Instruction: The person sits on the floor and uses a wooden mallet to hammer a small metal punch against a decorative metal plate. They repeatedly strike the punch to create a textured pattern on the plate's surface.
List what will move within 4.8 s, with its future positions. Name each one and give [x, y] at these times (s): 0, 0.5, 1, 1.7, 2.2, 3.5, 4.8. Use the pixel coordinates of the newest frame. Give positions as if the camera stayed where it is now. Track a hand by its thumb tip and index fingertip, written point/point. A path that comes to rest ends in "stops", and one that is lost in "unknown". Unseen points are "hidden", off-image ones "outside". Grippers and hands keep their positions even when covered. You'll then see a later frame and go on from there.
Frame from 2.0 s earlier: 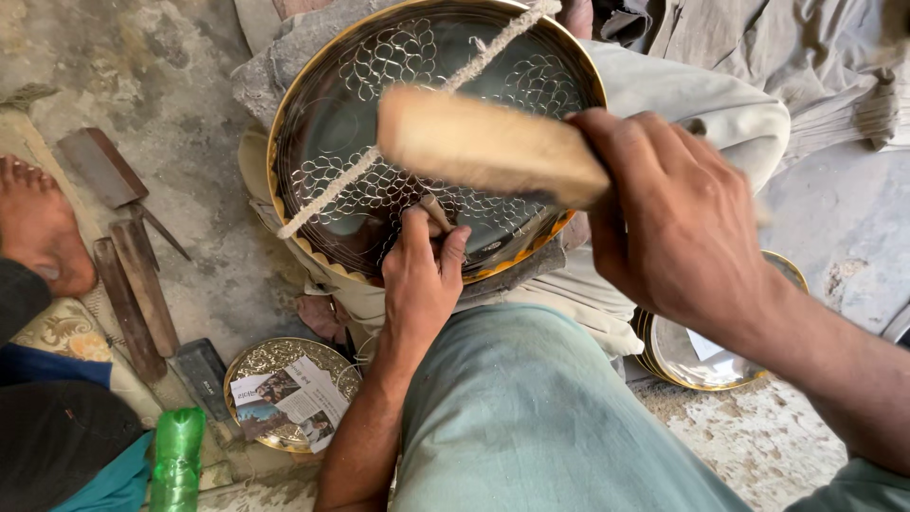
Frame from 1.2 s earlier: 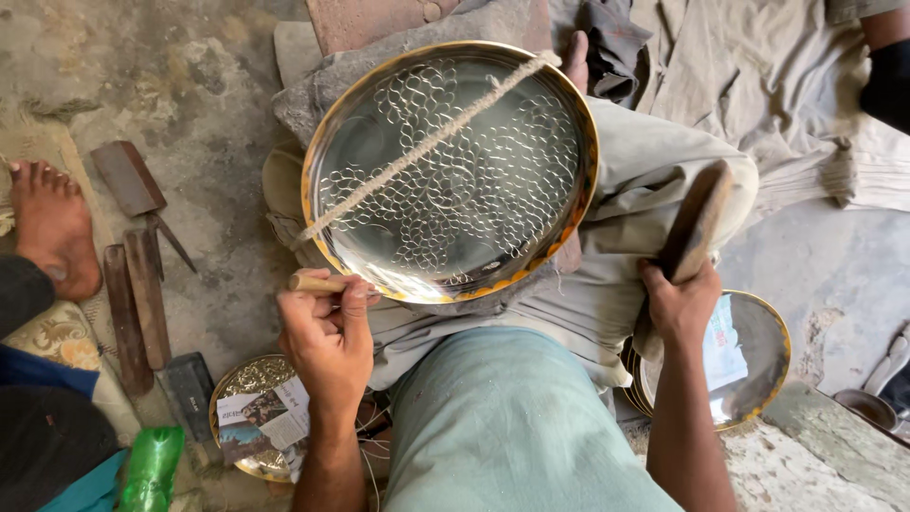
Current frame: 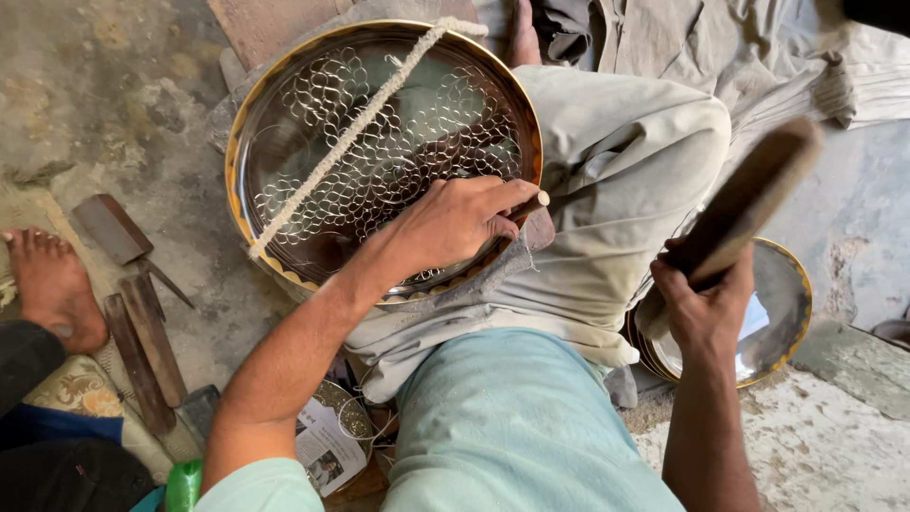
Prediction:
wooden mallet: [718, 235] [657, 257] [668, 217] [653, 193] [545, 139] [631, 265] [549, 140]
small metal punch: [526, 209] [534, 225] [514, 209] [435, 198] [424, 209] [514, 232] [410, 230]
left hand: [521, 231]/[535, 188] [505, 230]/[547, 216] [498, 226]/[517, 197] [457, 210]/[443, 190] [452, 218]/[432, 219] [498, 250]/[519, 224] [440, 223]/[420, 230]
right hand: [656, 258]/[701, 224] [640, 283]/[662, 249] [629, 261]/[649, 210] [635, 224]/[650, 166] [565, 159]/[554, 106] [614, 287]/[632, 239] [545, 134]/[504, 85]

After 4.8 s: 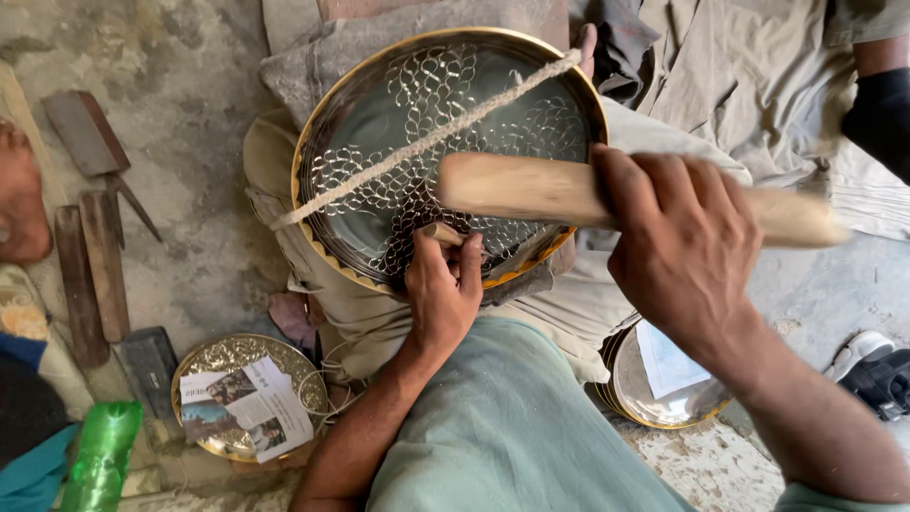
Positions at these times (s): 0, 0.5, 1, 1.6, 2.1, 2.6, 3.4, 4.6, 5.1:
wooden mallet: [633, 201] [670, 166] [690, 231] [664, 335] [681, 246] [624, 215] [690, 204] [659, 298] [668, 307]
small metal punch: [448, 236] [474, 225] [501, 213] [565, 274] [475, 224] [458, 248] [464, 228] [558, 247] [560, 258]
left hand: [479, 237]/[458, 238] [480, 244]/[460, 242] [518, 235]/[503, 211] [542, 278]/[574, 266] [501, 235]/[483, 231] [484, 248]/[465, 241] [489, 234]/[474, 231] [536, 260]/[554, 237] [526, 252]/[564, 248]
right hand: [626, 192]/[610, 142] [542, 190]/[532, 144] [688, 228]/[670, 179] [634, 337]/[666, 304] [685, 260]/[700, 217] [541, 211]/[520, 153] [714, 241]/[713, 166] [647, 324]/[670, 285] [625, 317]/[661, 289]

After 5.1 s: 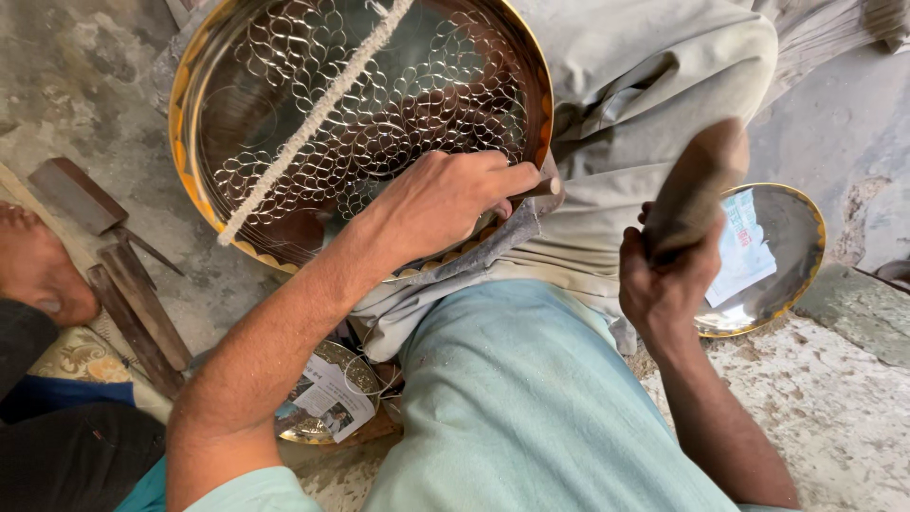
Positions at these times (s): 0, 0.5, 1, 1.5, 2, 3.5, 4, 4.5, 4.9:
wooden mallet: [685, 210] [664, 175] [669, 153] [573, 99] [673, 182] [596, 118] [585, 125] [659, 162] [691, 164]
small metal punch: [536, 189] [485, 165] [448, 175] [420, 184] [486, 167] [412, 189] [460, 179] [508, 169] [521, 164]
left hand: [497, 193]/[537, 177] [487, 190]/[488, 168] [464, 183]/[453, 168] [448, 191]/[433, 187] [486, 189]/[490, 163] [440, 193]/[418, 181] [448, 188]/[430, 180] [485, 192]/[492, 166] [492, 174]/[506, 152]
right hand: [637, 234]/[671, 191] [658, 188]/[653, 129] [670, 153]/[637, 95] [586, 145]/[563, 61] [670, 189]/[659, 126] [643, 99]/[578, 61] [631, 103]/[556, 63] [670, 177]/[660, 126] [673, 207]/[702, 155]

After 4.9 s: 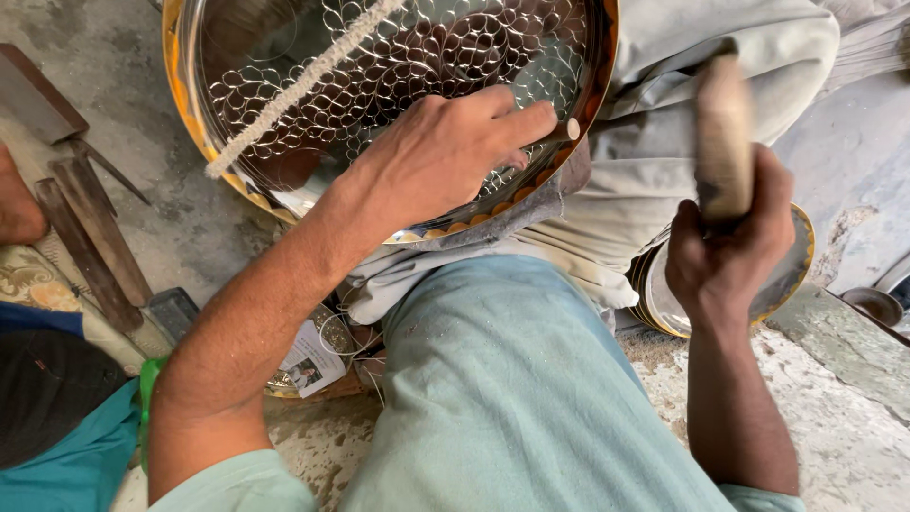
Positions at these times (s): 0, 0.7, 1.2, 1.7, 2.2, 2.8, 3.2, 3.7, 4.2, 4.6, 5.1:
wooden mallet: [725, 164] [722, 104] [664, 100] [633, 115] [753, 91] [668, 103] [610, 132] [553, 122] [695, 78] [773, 83] [622, 91]
small metal punch: [555, 134] [486, 129] [394, 145] [454, 131] [515, 116] [466, 124] [377, 166] [435, 146] [496, 125] [529, 125] [428, 137]
left hand: [521, 140]/[542, 118] [497, 146]/[492, 112] [429, 145]/[418, 143] [447, 150]/[431, 146] [505, 145]/[503, 111] [478, 143]/[474, 111] [407, 160]/[393, 154] [434, 162]/[424, 165] [484, 145]/[488, 120] [488, 133]/[519, 105] [459, 147]/[444, 129]
right hand: [696, 206]/[741, 155] [718, 133]/[703, 68] [726, 134]/[697, 55] [612, 87]/[585, 36] [761, 122]/[769, 59] [684, 76]/[660, 52] [675, 82]/[619, 53] [567, 87]/[528, 50] [699, 105]/[698, 50] [682, 146]/[743, 73] [669, 53]/[621, 37]

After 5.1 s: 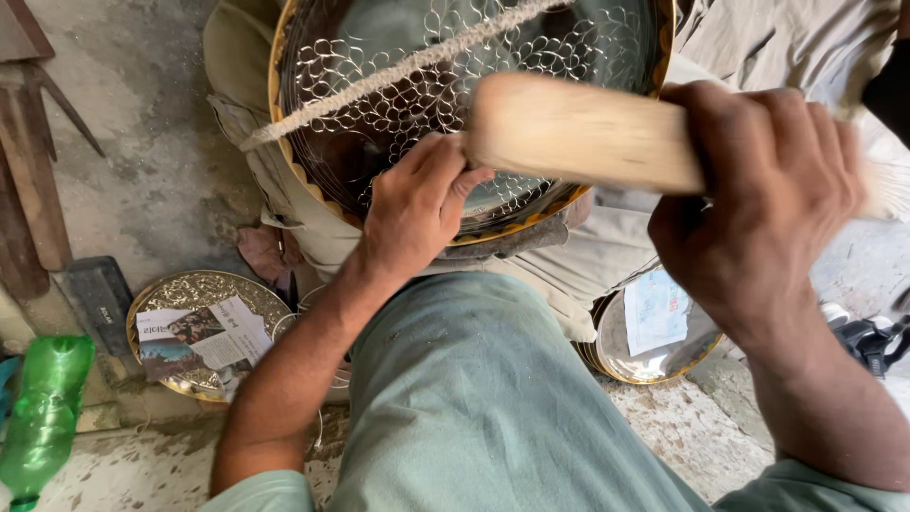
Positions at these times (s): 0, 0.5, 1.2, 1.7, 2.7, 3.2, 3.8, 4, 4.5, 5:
wooden mallet: [680, 149] [713, 214] [546, 342] [546, 342] [683, 293] [655, 283] [722, 228] [773, 216] [848, 337] [717, 283]
small metal punch: [466, 154] [390, 174] [184, 136] [192, 163] [594, 177] [593, 206] [591, 161] [567, 137] [586, 149] [604, 160]
gold-rimmed steel plate with honeycomb pattern: [471, 78] [471, 78] [458, 108] [465, 104] [482, 97] stops
left hand: [493, 169]/[481, 150] [428, 178]/[416, 172] [229, 145]/[202, 139] [239, 176]/[207, 149] [564, 182]/[618, 169] [560, 188]/[611, 206] [551, 168]/[589, 155] [542, 159]/[571, 140] [496, 153]/[495, 121] [563, 174]/[618, 152]
right hand: [705, 129]/[683, 108] [721, 215]/[721, 174] [606, 157]/[624, 142] [551, 169]/[634, 129] [591, 284]/[646, 252] [581, 266]/[620, 258] [636, 240]/[678, 222] [670, 224]/[716, 188] [718, 260]/[748, 242] [633, 286]/[667, 284]

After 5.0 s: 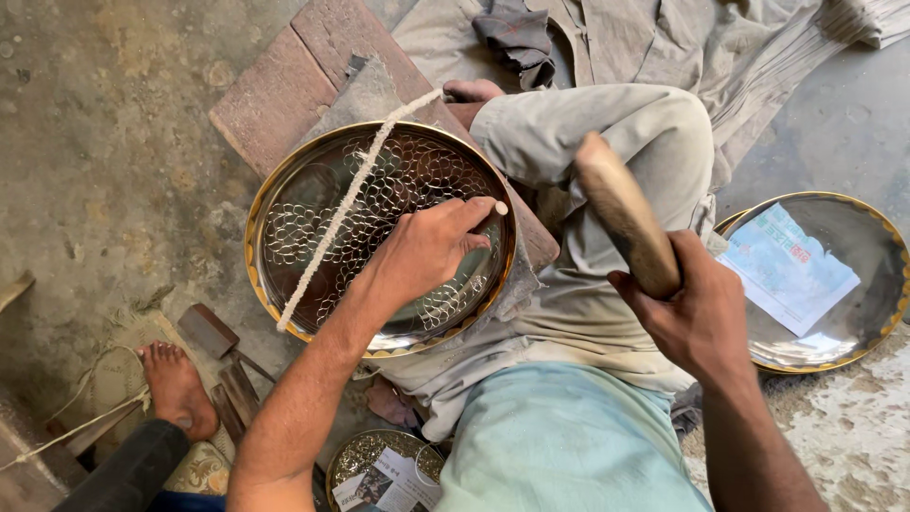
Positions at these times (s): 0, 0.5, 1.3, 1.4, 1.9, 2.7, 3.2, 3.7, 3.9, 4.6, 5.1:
wooden mallet: [640, 239] [598, 266] [564, 252] [603, 232] [500, 206] [609, 218] [611, 257] [630, 269] [607, 247] [451, 261] [556, 217]
small metal punch: [491, 212] [511, 244] [493, 242] [495, 233] [427, 242] [469, 232] [506, 243] [515, 256] [495, 244] [466, 250] [446, 254]
left hand: [474, 238]/[491, 202] [489, 252]/[516, 236] [475, 254]/[500, 232] [467, 249]/[491, 226] [449, 252]/[432, 236] [474, 256]/[462, 223] [480, 257]/[497, 235] [485, 262]/[511, 243] [470, 255]/[484, 239] [435, 294]/[416, 290] [466, 268]/[447, 244]
right hand: [609, 279]/[649, 257] [569, 296]/[605, 275] [561, 278]/[587, 259] [564, 274]/[592, 250] [526, 220]/[538, 192] [616, 264]/[651, 213] [632, 301]/[651, 263] [636, 309]/[652, 281] [642, 289]/[646, 249] [556, 252]/[496, 212] [635, 249]/[611, 193]

